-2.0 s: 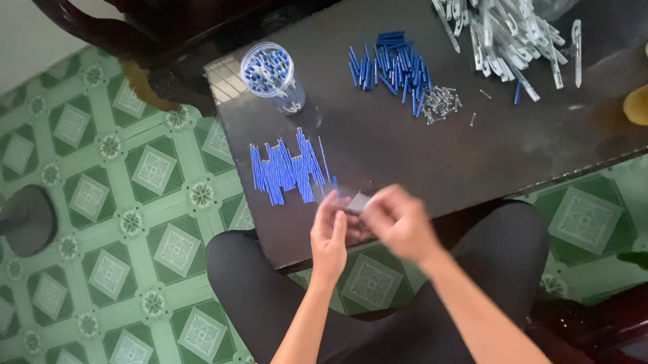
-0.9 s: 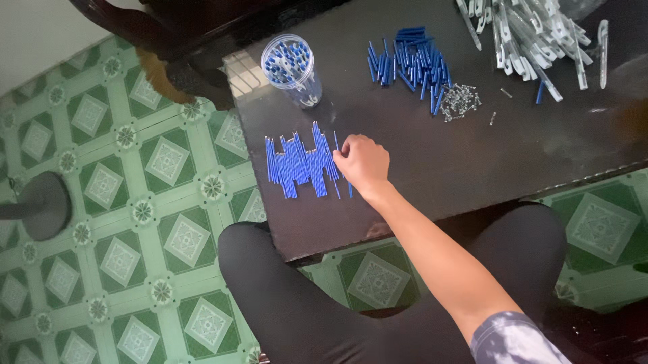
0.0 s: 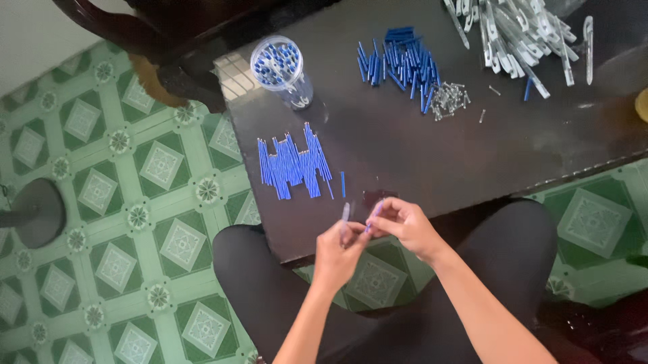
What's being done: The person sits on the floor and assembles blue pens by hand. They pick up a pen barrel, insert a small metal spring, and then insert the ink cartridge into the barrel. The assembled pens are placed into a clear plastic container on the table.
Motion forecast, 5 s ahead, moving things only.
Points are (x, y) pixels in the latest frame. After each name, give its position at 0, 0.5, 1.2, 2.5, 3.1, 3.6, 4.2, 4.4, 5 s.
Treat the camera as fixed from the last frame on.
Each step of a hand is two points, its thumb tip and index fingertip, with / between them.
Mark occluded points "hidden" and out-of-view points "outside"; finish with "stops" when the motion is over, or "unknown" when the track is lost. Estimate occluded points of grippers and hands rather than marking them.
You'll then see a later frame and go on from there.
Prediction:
clear pen barrel: (344, 221) (313, 224) (320, 227) (317, 217) (330, 224) (333, 220) (306, 214) (305, 215) (304, 196)
blue ink cartridge: (369, 224) (347, 209) (357, 216) (356, 217) (360, 222) (352, 224) (322, 223) (318, 216) (330, 220)
dark blue pen plunger: (343, 184) (343, 184) (343, 184) (343, 184) (343, 184) (343, 184) (343, 184) (343, 184) (349, 235)
small metal spring: hidden (448, 120) (367, 200) (361, 200) (355, 202) (347, 204) hidden hidden hidden
left hand: (369, 235)/(356, 243) (349, 230)/(321, 244) (351, 234)/(323, 245) (342, 222)/(333, 228) (334, 217)/(342, 226) (349, 224)/(349, 221) (319, 220)/(325, 220) (318, 219)/(322, 219) (313, 197)/(316, 195)
right hand: (370, 220)/(370, 215) (450, 125)/(450, 118) (376, 201)/(369, 190) (355, 215)/(352, 212) (357, 219)/(357, 218) (351, 230)/(353, 229) (350, 199)/(347, 193) (339, 189)/(345, 180) (352, 242)/(348, 228)

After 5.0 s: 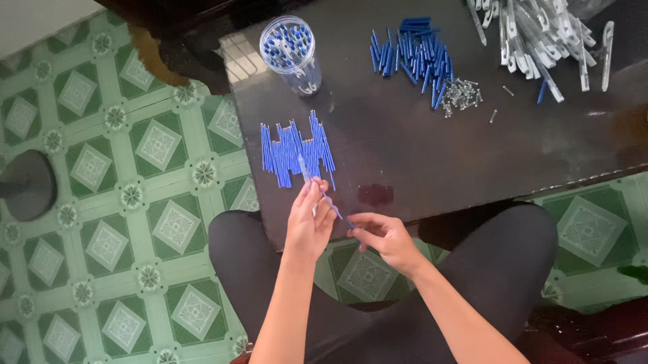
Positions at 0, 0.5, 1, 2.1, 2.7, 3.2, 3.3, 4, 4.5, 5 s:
clear pen barrel: (308, 183) (308, 194) (302, 188) (293, 164) (299, 161) (332, 180) (342, 191) (321, 173) (247, 52) hidden
blue ink cartridge: (334, 209) (334, 210) (334, 204) (340, 202) (340, 202) (344, 195) (342, 191) (321, 173) (249, 52) hidden
dark blue pen plunger: (351, 225) (355, 217) (349, 213) (354, 216) (354, 218) (357, 214) (361, 217) (290, 131) (219, 46) hidden
left hand: (317, 185)/(320, 183) (312, 191)/(315, 190) (308, 186)/(312, 185) (295, 168)/(294, 152) (305, 166)/(301, 152) (339, 183)/(336, 172) (349, 195)/(346, 185) (327, 185)/(333, 180) (236, 44)/(239, 50) (286, 76)/(256, 49)
right hand: (353, 233)/(350, 219) (364, 217)/(368, 211) (357, 224)/(360, 217) (357, 227)/(356, 217) (358, 229)/(356, 219) (359, 226)/(359, 211) (359, 225)/(362, 210) (372, 209)/(364, 204) (374, 205)/(361, 211) (381, 200)/(371, 202)

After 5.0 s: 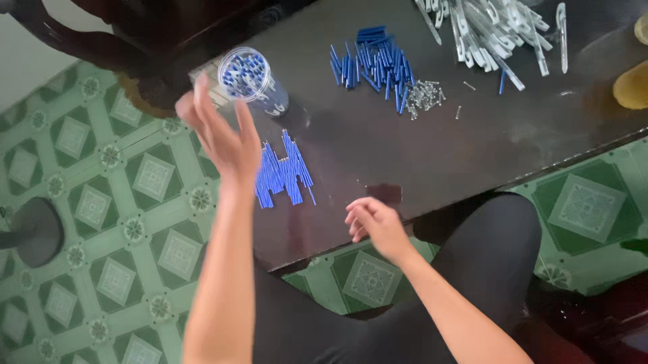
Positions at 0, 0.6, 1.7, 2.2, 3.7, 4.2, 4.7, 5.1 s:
clear pen barrel: hidden (486, 57) (311, 219) (290, 224) (309, 223) (304, 222) (312, 223) (314, 221)
blue ink cartridge: hidden hidden hidden (303, 158) (332, 213) (328, 209) (339, 209) (343, 210)
small metal spring: hidden hidden hidden hidden hidden (414, 109) (356, 187) (351, 198)
left hand: (242, 104)/(208, 84) (318, 218)/(324, 215) (308, 212)/(321, 202) (288, 222)/(301, 218) (332, 228)/(331, 227) (328, 226)/(327, 225) (335, 228)/(334, 226) (337, 226)/(336, 223)
right hand: (357, 209)/(348, 212) (485, 62)/(490, 58) (330, 242)/(330, 238) (304, 162)/(311, 163) (409, 119)/(413, 116) (415, 111)/(418, 111) (366, 185)/(363, 180) (357, 194)/(354, 191)

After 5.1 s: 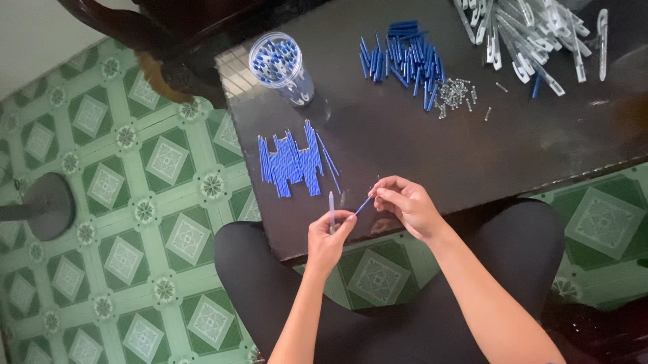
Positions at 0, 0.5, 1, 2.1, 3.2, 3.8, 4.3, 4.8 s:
clear pen barrel: (332, 214) (332, 216) (314, 199) (303, 213) (265, 222) (291, 216) stops
blue ink cartridge: (362, 205) (362, 208) (359, 228) (338, 210) (301, 211) (329, 212) stops
small metal spring: (372, 193) (367, 202) (354, 206) hidden hidden hidden hidden hidden
dark blue pen plunger: hidden hidden hidden hidden (417, 87) (353, 212) stops
left hand: (355, 221)/(354, 218) (356, 221)/(355, 219) (318, 200)/(325, 185) (308, 215)/(312, 210) (267, 221)/(271, 217) (296, 215)/(299, 211) stops
right hand: (379, 190)/(376, 187) (371, 202)/(366, 199) (355, 221)/(351, 221) (351, 175)/(342, 184) (415, 94)/(423, 96) (364, 217)/(358, 211) (366, 211)/(358, 211) (366, 210)/(359, 212)

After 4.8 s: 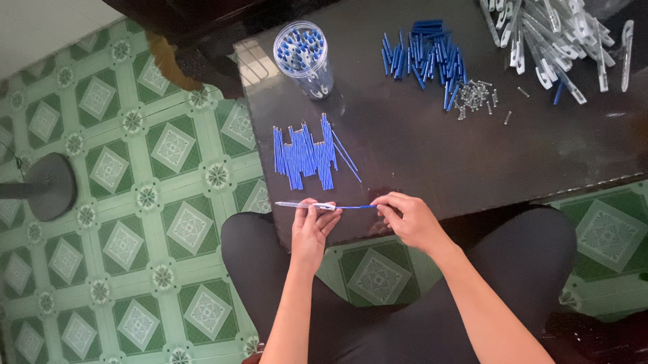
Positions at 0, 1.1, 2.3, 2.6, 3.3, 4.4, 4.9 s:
clear pen barrel: (306, 205) (336, 209) hidden hidden hidden hidden hidden
dark blue pen plunger: (368, 206) (365, 220) hidden hidden hidden hidden hidden
clear pen barrel: hidden hidden hidden (519, 49) (326, 210) stops
blue ink cartridge: (345, 151) (345, 151) (345, 151) (345, 151) (345, 151) (359, 170) (354, 168)
blue ink cartridge: (348, 164) (348, 164) (348, 164) (348, 164) (348, 164) (360, 178) (346, 163)
left hand: (311, 206)/(315, 203) (349, 215)/(354, 207) (309, 106)/(309, 109) (360, 211)/(361, 211) (326, 201)/(341, 198) (331, 204)/(342, 202) (331, 204)/(341, 203)
right hand: (381, 206)/(373, 207) (363, 224)/(365, 218) (482, 118)/(478, 122) (519, 67)/(527, 68) (353, 207)/(352, 206) (365, 186)/(369, 181) (353, 171)/(357, 171)

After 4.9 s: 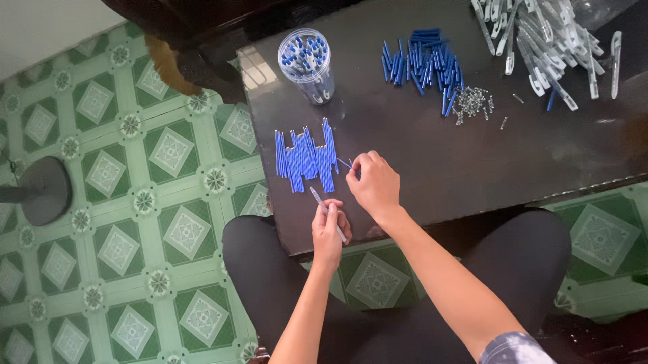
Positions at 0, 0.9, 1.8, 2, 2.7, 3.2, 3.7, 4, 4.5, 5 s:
clear pen barrel: (328, 214) (336, 206) (333, 209) (333, 209) (335, 209) (336, 210) (335, 211) (330, 209) (334, 189) (338, 204)
blue ink cartridge: (354, 170) (370, 203) (365, 206) (367, 206) (370, 211) (370, 212) (366, 215) (367, 222) (370, 230) (355, 212)
blue ink cartridge: (346, 165) (359, 180) stops
small metal spring: hidden hidden (466, 117) (457, 134) (378, 200) (376, 203) (366, 212) (370, 204) (358, 214) hidden
left hand: (332, 206)/(341, 205) (366, 216)/(345, 225) (362, 216)/(340, 227) (363, 217)/(340, 226) (362, 224)/(339, 229) (363, 224)/(341, 230) (366, 222)/(340, 230) (328, 202)/(337, 211) (332, 187)/(341, 184) (338, 204)/(346, 202)
right hand: (352, 173)/(357, 174) (417, 165)/(415, 162) (474, 122)/(469, 117) (459, 144)/(454, 140) (384, 198)/(382, 196) (383, 199)/(379, 196) (369, 214)/(367, 212) (366, 219)/(362, 221) (367, 225)/(362, 227) (368, 214)/(370, 213)

